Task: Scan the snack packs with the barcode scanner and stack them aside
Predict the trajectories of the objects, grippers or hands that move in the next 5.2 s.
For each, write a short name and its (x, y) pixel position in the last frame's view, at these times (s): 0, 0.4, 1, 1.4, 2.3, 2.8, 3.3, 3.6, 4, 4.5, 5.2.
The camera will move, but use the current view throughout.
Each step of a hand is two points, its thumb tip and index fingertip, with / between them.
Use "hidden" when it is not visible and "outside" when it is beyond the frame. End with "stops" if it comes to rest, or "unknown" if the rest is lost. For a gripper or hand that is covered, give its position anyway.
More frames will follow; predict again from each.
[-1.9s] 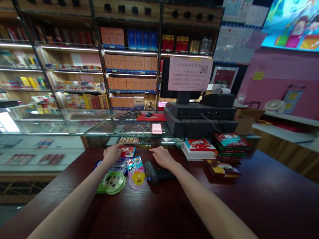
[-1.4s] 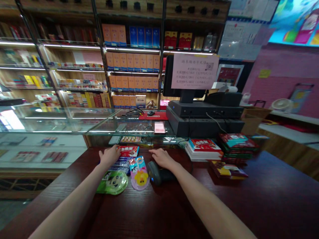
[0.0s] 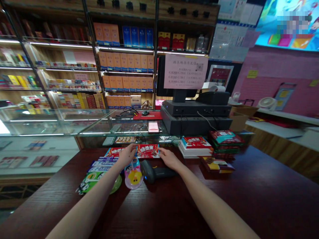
red snack pack: (148, 151) (154, 147) (158, 142) (159, 142) (160, 145) (159, 147) (158, 147) (158, 148) (159, 146) (157, 147) (152, 148)
left hand: (134, 150)/(137, 146) (141, 148)/(142, 143) (143, 153)/(141, 141) (144, 155)/(142, 140) (141, 153)/(143, 148) (142, 150)/(142, 149) (140, 148)/(139, 147) (140, 149)/(138, 141) (148, 159)/(140, 139) (144, 156)/(140, 137) (140, 156)/(137, 140)
right hand: (160, 154)/(156, 149) (164, 156)/(160, 148) (169, 154)/(167, 143) (172, 154)/(171, 141) (171, 151)/(170, 147) (173, 151)/(171, 143) (170, 155)/(168, 143) (170, 155)/(168, 144) (171, 154)/(169, 144) (169, 155)/(165, 145) (167, 159)/(163, 145)

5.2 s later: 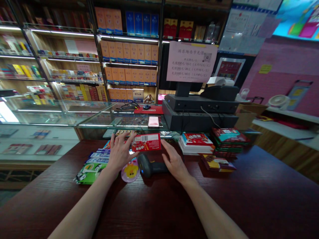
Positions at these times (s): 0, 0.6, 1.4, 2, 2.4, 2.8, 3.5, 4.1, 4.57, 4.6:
red snack pack: (146, 143) (137, 138) (136, 139) (137, 139) (136, 139) (136, 139) (136, 138) (143, 140) (150, 144) (150, 144)
black handheld barcode scanner: (153, 167) (152, 167) (152, 157) (153, 156) (152, 157) (151, 160) (153, 165) stops
left hand: (137, 150)/(135, 134) (129, 146)/(125, 132) (128, 146)/(125, 132) (128, 147)/(127, 132) (128, 147)/(126, 133) (128, 147)/(126, 132) (128, 146)/(126, 132) (134, 147)/(133, 132) (139, 150)/(140, 135) (139, 150)/(140, 135)
right hand: (165, 154)/(162, 140) (155, 181)/(153, 157) (157, 166)/(154, 151) (157, 165)/(155, 152) (157, 167)/(154, 154) (157, 170)/(153, 156) (159, 174)/(155, 161) (164, 152)/(163, 141) stops

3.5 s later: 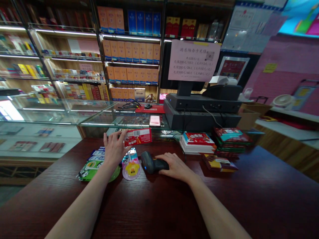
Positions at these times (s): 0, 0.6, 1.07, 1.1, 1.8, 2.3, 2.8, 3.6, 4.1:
red snack pack: (138, 137) (145, 139) (151, 143) (151, 143) (151, 142) (153, 139) (154, 139) (158, 140) (161, 139)
left hand: (130, 144)/(127, 130) (135, 146)/(134, 130) (140, 149)/(141, 134) (140, 149)/(141, 134) (140, 148)/(140, 131) (141, 143)/(140, 134) (142, 143)/(140, 137) (144, 145)/(143, 143) (146, 146)/(147, 144)
right hand: (160, 172)/(156, 159) (165, 151)/(164, 140) (165, 150)/(165, 139) (165, 150)/(165, 139) (164, 151)/(164, 138) (164, 149)/(165, 138) (167, 146)/(167, 139) (173, 143)/(173, 144) (176, 142)/(176, 143)

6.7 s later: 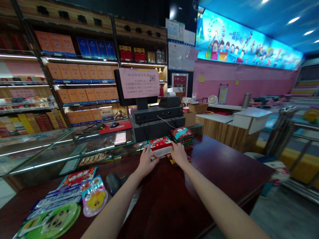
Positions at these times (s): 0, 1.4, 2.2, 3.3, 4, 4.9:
red snack pack: (79, 177) (79, 177) (79, 177) (88, 175) (115, 167) (117, 161)
left hand: (157, 161)/(158, 160) (142, 160)/(144, 158) (104, 169)/(106, 165) (81, 174)/(81, 179) (101, 170)/(107, 168) unknown
right hand: (174, 149)/(172, 141) (161, 154)/(158, 145) (136, 163)/(131, 156) (115, 164)/(116, 168) (122, 163)/(123, 165) (130, 158)/(127, 160)

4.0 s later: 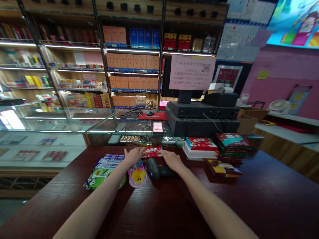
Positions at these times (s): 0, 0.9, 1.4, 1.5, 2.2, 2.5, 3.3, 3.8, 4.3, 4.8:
red snack pack: (152, 152) (157, 148) (158, 146) (158, 144) (160, 142) (162, 143) (167, 148) (167, 151) (166, 152) (164, 152)
right hand: (161, 151)/(159, 153) (173, 150)/(167, 150) (174, 152)/(170, 148) (174, 153)/(171, 147) (178, 155)/(175, 147) (179, 154)/(177, 148) (183, 150)/(182, 147) (183, 148)/(181, 145) (181, 149)/(180, 146) (180, 151)/(177, 147)

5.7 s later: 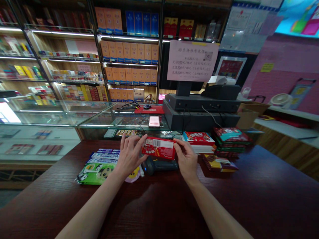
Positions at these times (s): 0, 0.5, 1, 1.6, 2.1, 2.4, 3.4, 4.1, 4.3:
red snack pack: (159, 147) (150, 142) (139, 139) (134, 139) (135, 139) (135, 140) (135, 139) (138, 138) (142, 140)
black handheld barcode scanner: (157, 165) (157, 165) (157, 165) (155, 165) (153, 158) (153, 158) (153, 167) stops
left hand: (146, 151)/(147, 135) (140, 149)/(139, 133) (130, 147)/(128, 132) (124, 146)/(124, 132) (125, 147)/(126, 132) (125, 147)/(126, 132) (126, 146)/(125, 132) (128, 146)/(128, 132) (131, 147)/(132, 132)
right hand: (176, 144)/(174, 141) (170, 148)/(171, 137) (163, 158)/(162, 145) (158, 173)/(155, 157) (156, 167)/(155, 154) (156, 167)/(155, 155) (157, 175)/(154, 162) (160, 160)/(157, 153) (163, 156)/(160, 147)

